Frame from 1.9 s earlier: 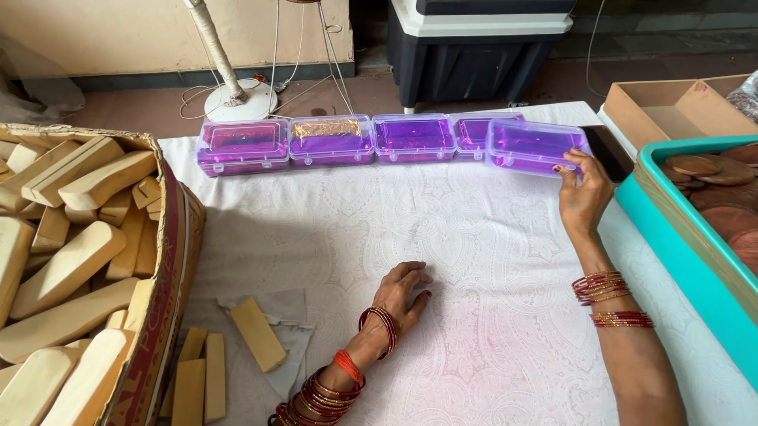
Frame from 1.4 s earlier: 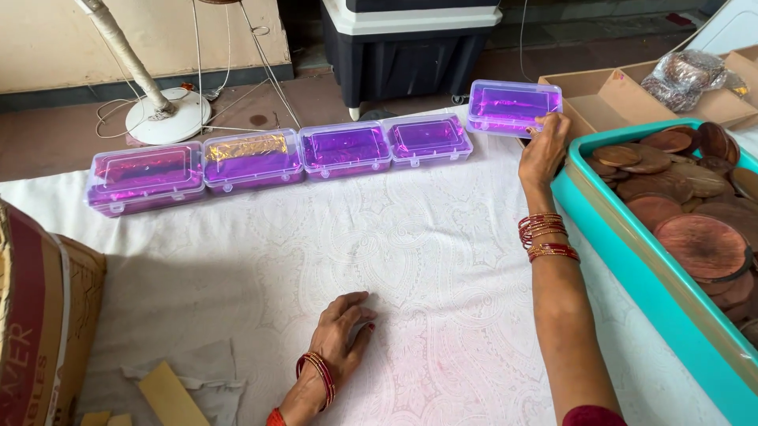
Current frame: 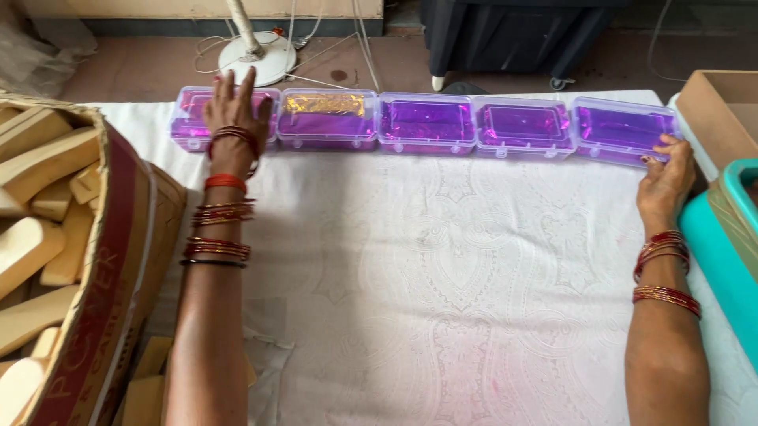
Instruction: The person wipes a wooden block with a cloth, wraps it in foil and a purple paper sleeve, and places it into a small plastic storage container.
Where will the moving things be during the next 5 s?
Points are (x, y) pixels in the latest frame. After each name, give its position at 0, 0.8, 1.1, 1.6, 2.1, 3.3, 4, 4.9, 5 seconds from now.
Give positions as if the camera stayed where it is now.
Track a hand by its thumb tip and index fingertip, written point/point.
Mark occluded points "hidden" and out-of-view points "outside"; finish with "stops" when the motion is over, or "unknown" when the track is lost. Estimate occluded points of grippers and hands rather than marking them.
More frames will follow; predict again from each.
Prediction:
clear plastic container with violet packets: (624, 131) (612, 119) (608, 120) (606, 118) (609, 119) (605, 126) (604, 122) (615, 178) (615, 178)
clear plastic container with pink and purple packets: (224, 118) (223, 117) (220, 115) (223, 118) (220, 118) (208, 119) (207, 118) (195, 136) (195, 136)
clear plastic container with gold and purple packets: (328, 120) (324, 118) (319, 116) (318, 118) (306, 115) stops
clear plastic container with purple packets: (426, 123) (421, 119) (418, 119) (417, 121) (401, 121) stops
clear plastic container with shiny purple packets: (523, 128) (515, 120) (514, 120) (516, 119) (498, 127) stops
left hand: (274, 103)/(254, 72) (282, 128)/(260, 103) (274, 132)/(255, 106) (280, 130)/(259, 108) (276, 131)/(256, 110) (265, 129)/(248, 105) (263, 128)/(246, 102) outside/(353, 371) outside/(356, 418)
right hand: (654, 161)/(660, 153) (644, 145)/(650, 136) (635, 148)/(640, 138) (638, 150)/(629, 130) (630, 156)/(631, 125) (612, 162)/(620, 142) (616, 162)/(619, 138) outside outside

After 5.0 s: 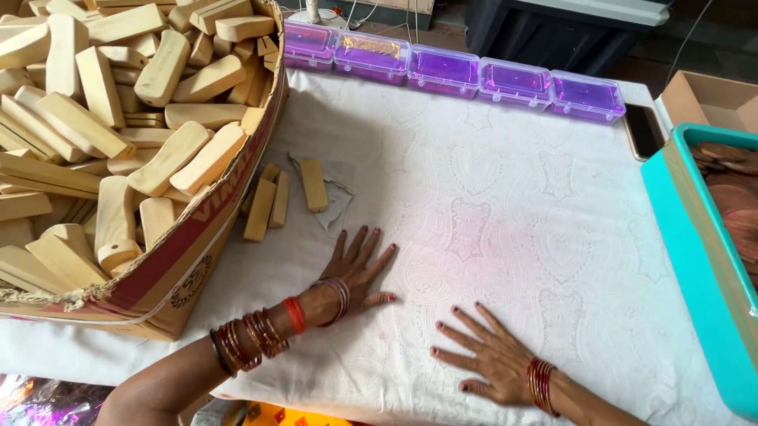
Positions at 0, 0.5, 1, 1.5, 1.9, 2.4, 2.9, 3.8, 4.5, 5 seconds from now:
pale wooden block: (314, 185) (314, 185) (344, 189) (373, 193) (408, 226) (422, 201) (427, 201) (424, 210) (448, 236) (443, 231)
white wiping cloth: (333, 196) (333, 196) (341, 224) (409, 209) (418, 194) (427, 221) (427, 232) (429, 227) (475, 199) (470, 202)
left hand: (396, 303)/(395, 248) (324, 287)/(331, 266) (339, 192)/(327, 164) (370, 175)/(381, 177) (403, 198)/(418, 197) (385, 188)/(424, 193) (383, 181)/(436, 187) (424, 201)/(432, 183) (446, 217)/(459, 202) (443, 215)/(455, 201)
right hand: (460, 388)/(431, 348) (383, 262)/(374, 231) (345, 198)/(341, 184) (433, 190)/(434, 193) (424, 230)/(423, 206) (407, 253)/(412, 215) (397, 272)/(410, 224) (410, 269)/(433, 224) (455, 239)/(481, 203) (449, 243)/(478, 206)

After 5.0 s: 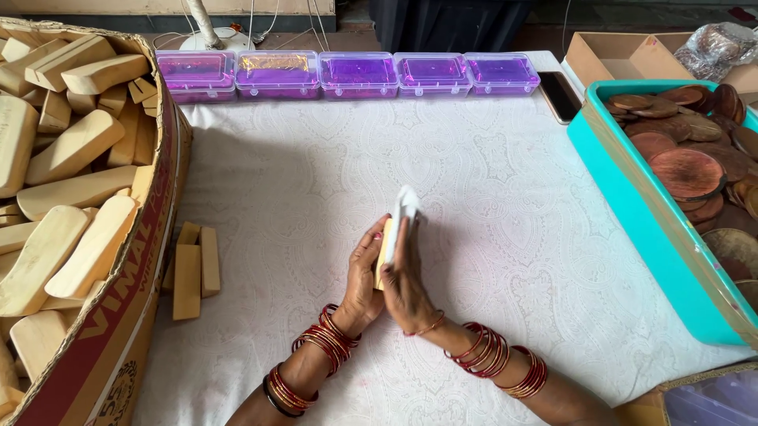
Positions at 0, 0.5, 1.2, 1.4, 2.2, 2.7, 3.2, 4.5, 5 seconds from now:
pale wooden block: (384, 252) (364, 245) (384, 232) (377, 230) (403, 240) (389, 232) hidden (378, 266) hidden
white wiping cloth: (403, 217) (379, 236) (396, 223) (389, 229) (419, 212) (413, 224) (396, 227) (393, 210) (387, 221)
left hand: (378, 237)/(389, 217) (361, 232)/(372, 214) (374, 233)/(384, 214) (373, 232)/(381, 213) (387, 234)/(395, 209) (384, 237)/(388, 212) (369, 237)/(383, 215) (365, 233)/(393, 222) (355, 241)/(379, 215)
right hand: (389, 270)/(411, 220) (371, 285)/(393, 233) (370, 283)/(387, 229) (382, 277)/(399, 226) (406, 249)/(421, 203) (396, 276)/(408, 223) (373, 299)/(385, 235) (381, 274)/(389, 213) (363, 293)/(365, 229)

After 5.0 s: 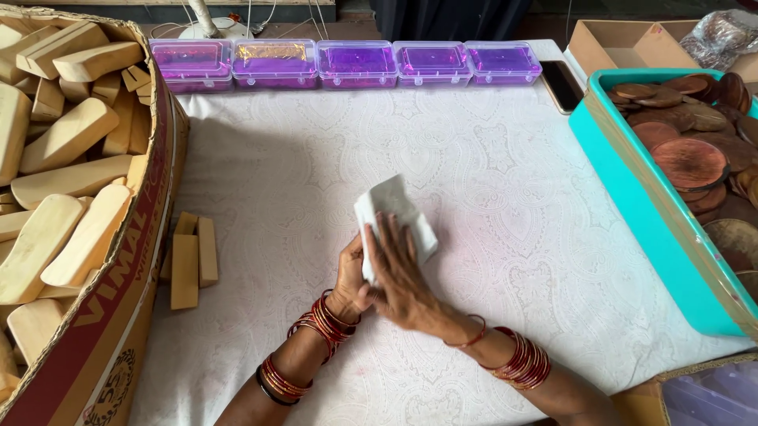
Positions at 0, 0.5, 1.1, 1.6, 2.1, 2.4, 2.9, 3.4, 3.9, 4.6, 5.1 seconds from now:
pale wooden block: hidden hidden hidden hidden (378, 253) (360, 236) (365, 225) hidden hidden hidden (382, 208)
white wiping cloth: (393, 219) (372, 230) (376, 223) (386, 213) (396, 213) (377, 225) (389, 237) (373, 234) (396, 222) (383, 234) (376, 246)
left hand: (360, 238)/(385, 212) (351, 226)/(398, 218) (362, 262)/(383, 215) (367, 232)/(396, 219) (375, 224)/(395, 223) (352, 218)/(373, 203) (362, 228)/(379, 224) (367, 232)/(368, 209) (376, 234)/(386, 218) (373, 227)/(383, 211) (374, 227)/(384, 205)
right hand: (366, 292)/(370, 226) (357, 312)/(363, 241) (365, 304)/(369, 236) (371, 289)/(383, 223) (380, 280)/(391, 223) (373, 285)/(385, 230) (373, 301)/(387, 239) (369, 298)/(375, 238) (380, 285)/(391, 226) (384, 291)/(397, 236) (385, 296)/(395, 242)

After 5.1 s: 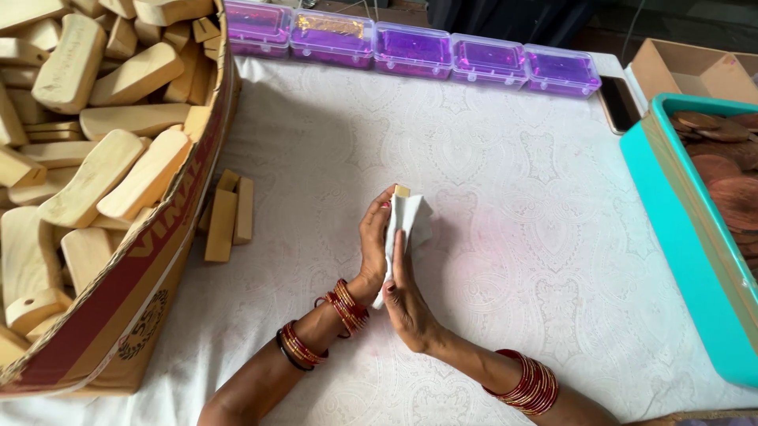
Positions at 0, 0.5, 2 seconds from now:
pale wooden block: (402, 194) hidden (338, 274)
white wiping cloth: (400, 227) (405, 217) (341, 233)
cardboard box of wooden blocks: (104, 178) (104, 178) (81, 215)
left hand: (394, 211)/(405, 192) (401, 195)/(412, 180) outside
right hand: (400, 279)/(415, 229) (409, 267)/(420, 212) (211, 187)/(190, 175)

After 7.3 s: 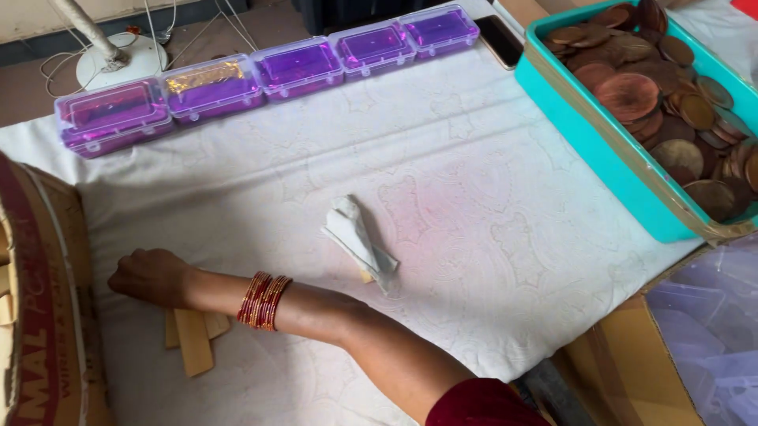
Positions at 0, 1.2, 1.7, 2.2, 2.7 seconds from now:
right hand: (127, 288)/(128, 287) (509, 288)/(490, 258) (514, 320)/(485, 296) (547, 270)/(532, 232) (564, 229)/(570, 190)

